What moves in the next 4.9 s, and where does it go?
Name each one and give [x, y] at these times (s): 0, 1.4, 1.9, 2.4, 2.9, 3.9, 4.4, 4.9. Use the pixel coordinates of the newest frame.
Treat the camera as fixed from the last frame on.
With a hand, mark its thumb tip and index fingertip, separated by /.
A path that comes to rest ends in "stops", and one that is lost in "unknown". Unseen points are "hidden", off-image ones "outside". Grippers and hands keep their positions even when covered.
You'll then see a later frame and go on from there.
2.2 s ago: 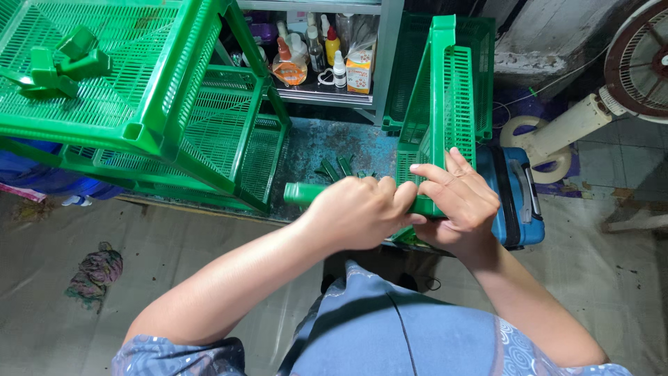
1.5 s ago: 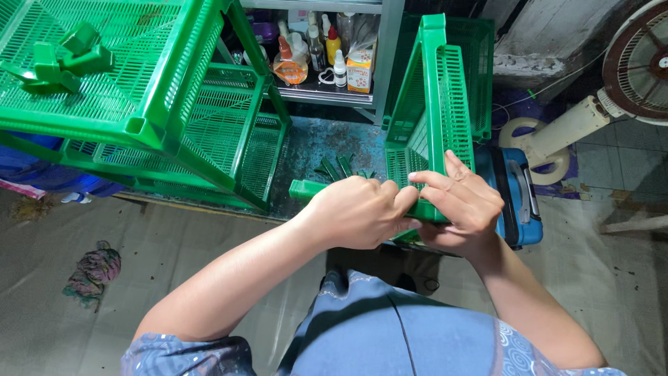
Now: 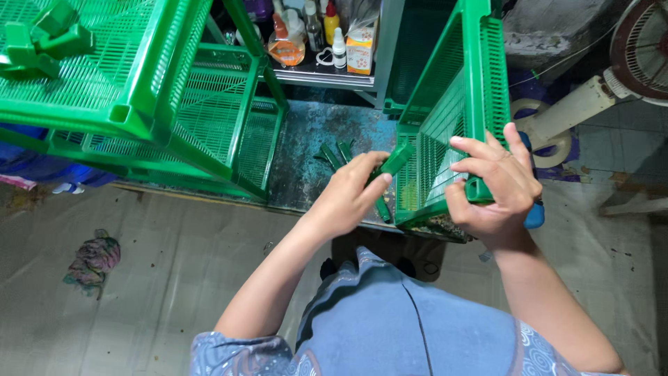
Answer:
green slotted plastic tray: [455, 131] [453, 140] [479, 137] [537, 121] [497, 155] [485, 180] [504, 174] [488, 174]
green plastic rack post: [384, 171] [363, 173] [360, 177] hidden hidden hidden hidden hidden
left hand: [388, 176]/[388, 156] [359, 166]/[348, 154] [368, 166]/[358, 149] [373, 158]/[352, 130] [366, 184]/[367, 174] [378, 194]/[377, 195] [388, 186]/[346, 161] [370, 192]/[332, 160]
right hand: [461, 174]/[460, 167] [475, 179]/[493, 150] [544, 178]/[562, 147] outside [612, 129]/outside [527, 203]/[543, 197] [516, 222]/[541, 224] [493, 222]/[514, 227]

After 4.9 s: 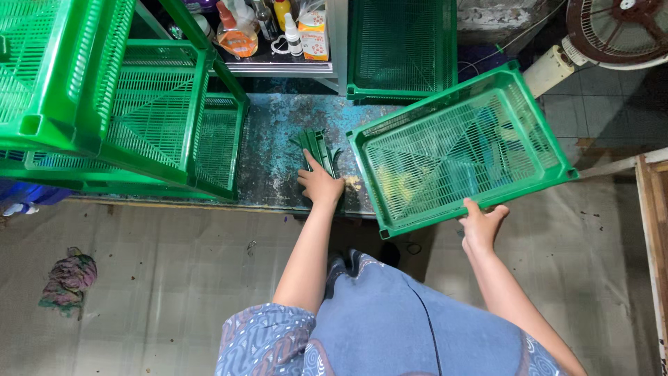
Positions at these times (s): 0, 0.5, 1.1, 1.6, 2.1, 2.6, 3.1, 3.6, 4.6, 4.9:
green slotted plastic tray: [459, 151] [415, 155] [405, 158] stops
green plastic rack post: hidden hidden [306, 163] [321, 162] [339, 182] [374, 153] [385, 155] [382, 162] stops
green plastic rack post: hidden hidden hidden hidden hidden hidden [314, 167] [313, 170] [304, 151] [339, 151]
pair of green plastic rack posts: [311, 151] [301, 156] [294, 157] stops
left hand: [344, 180]/[302, 151] [317, 188]/[287, 158] [308, 178]/[296, 172] [305, 172]/[302, 161] [329, 174]/[323, 166] [307, 162]/[311, 157] [317, 199]/[307, 185] [315, 203]/[303, 183] [307, 183]/[294, 169] [342, 179]/[331, 166]
right hand: [468, 200]/[488, 202] [428, 204]/[422, 207] [402, 215]/[396, 223] [375, 194]/[373, 169] [366, 196]/[358, 177] [377, 185]/[379, 169] [383, 176]/[389, 168] [379, 180]/[388, 170] [369, 186]/[367, 167] [374, 195]/[375, 178]

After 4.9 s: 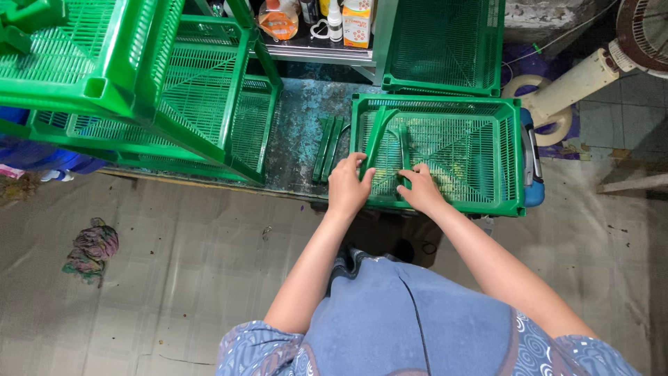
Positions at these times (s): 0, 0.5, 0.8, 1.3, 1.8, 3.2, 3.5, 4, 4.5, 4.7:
green plastic rack post: [405, 157] [403, 146] [403, 146] [398, 149] [386, 154] [371, 156] stops
green plastic rack post: [373, 141] [420, 136] [420, 142] [411, 156] [394, 155] [382, 155] stops
pair of green plastic rack posts: [327, 149] [327, 149] [327, 149] [327, 149] [327, 149] [324, 141] [319, 126] [400, 119] [425, 152] [420, 153]
left hand: [373, 170]/[363, 156] [421, 170]/[409, 162] [432, 187]/[418, 168] [406, 186]/[402, 157] [381, 185]/[384, 172] [332, 165]/[315, 142] [329, 153]/[310, 132] [404, 149]/[386, 125] [428, 175]/[415, 159] [424, 181]/[416, 166]
right hand: [399, 189]/[401, 171] [419, 159]/[421, 149] [424, 164]/[428, 153] [417, 169]/[420, 161] [399, 170]/[401, 162] [383, 175]/[384, 162] [381, 166]/[381, 152] [407, 148]/[408, 132] [426, 172]/[427, 160] [423, 175]/[425, 162]

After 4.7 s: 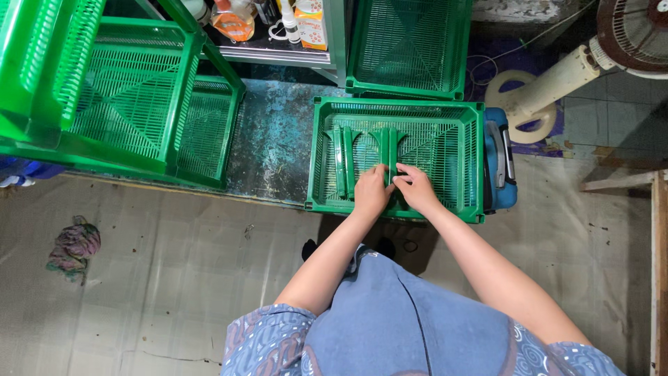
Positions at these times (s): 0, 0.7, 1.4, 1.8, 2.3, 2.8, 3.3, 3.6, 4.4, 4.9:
green slotted plastic tray: [21, 47] [21, 47] [21, 47] [21, 47] outside outside outside outside [148, 17] [321, 30]
pair of green plastic rack posts: [388, 157] [388, 155] [358, 183] stops
pile of short green plastic feet: outside outside outside outside outside outside outside outside [165, 14] [315, 34]
left hand: [393, 185]/[385, 170] [387, 185]/[380, 155] [213, 153]/[150, 108] outside outside outside outside outside [202, 216]/[130, 184] [306, 213]/[268, 191]
right hand: [395, 179]/[397, 164] [388, 171]/[392, 148] [243, 119]/[239, 67] [10, 110]/outside outside outside outside outside [271, 109]/[268, 26] [469, 113]/[472, 45]

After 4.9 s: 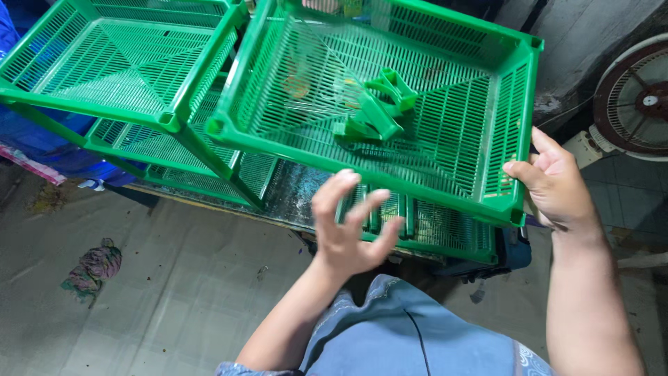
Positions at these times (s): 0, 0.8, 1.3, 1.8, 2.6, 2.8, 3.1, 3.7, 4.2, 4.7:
green slotted plastic tray: [428, 232] [428, 232] [428, 232] [513, 214] [543, 194] [548, 168] [536, 135] [545, 124] [539, 100] [522, 76]
green slotted plastic tray: [381, 104] [425, 181] [399, 181] [403, 186] [409, 185] [409, 182] [400, 188] [393, 191] [384, 195] [370, 195]
pile of short green plastic feet: [376, 107] [409, 190] [387, 192] [392, 196] [397, 195] [396, 193] [393, 198] [385, 203] [380, 204] [366, 202]
left hand: [397, 215]/[381, 193] [330, 196]/[320, 177] [307, 199]/[303, 181] [311, 196]/[306, 177] [315, 195]/[312, 175] [315, 197]/[310, 177] [314, 211]/[307, 197] [310, 228]/[301, 215] [314, 238]/[299, 225] [308, 248]/[292, 237]
right hand: [507, 166]/[506, 122] [523, 217]/[528, 174] [508, 219]/[517, 212] [505, 231]/[521, 222] [594, 238]/[602, 230] [589, 225]/[593, 220] [553, 200]/[561, 201] [569, 185]/[577, 184] [501, 162]/[510, 162] [457, 140]/[453, 145]

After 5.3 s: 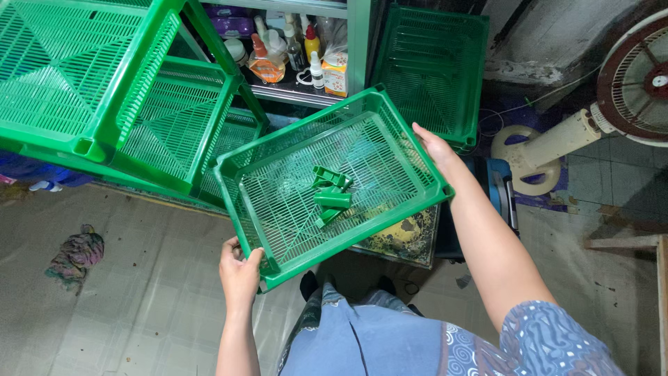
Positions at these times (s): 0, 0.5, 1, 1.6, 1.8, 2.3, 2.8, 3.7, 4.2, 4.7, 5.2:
green slotted plastic tray: [334, 188] [364, 185] [414, 212] [474, 204] [480, 170] [462, 99] [441, 64] [428, 69] stops
pile of short green plastic feet: [332, 195] [355, 198] [397, 213] [455, 195] [461, 166] [448, 96] [425, 55] [415, 64] stops
left hand: [258, 248]/[245, 237] [271, 232]/[263, 214] [311, 204]/[312, 185] [364, 161]/[348, 136] [373, 168]/[356, 144] [395, 173]/[378, 151] [374, 122]/[374, 122] [371, 121]/[355, 125] [365, 132]/[348, 135] [324, 159]/[308, 150] [234, 199]/[223, 189]
right hand: [414, 124]/[399, 136] [446, 146]/[439, 143] [510, 200]/[528, 167] [562, 251]/[586, 234] [551, 243]/[593, 238] [493, 182]/[538, 198] [462, 128]/[498, 137] [453, 127]/[468, 132] [451, 141]/[475, 139] [408, 172]/[429, 153] [314, 196]/[323, 169]

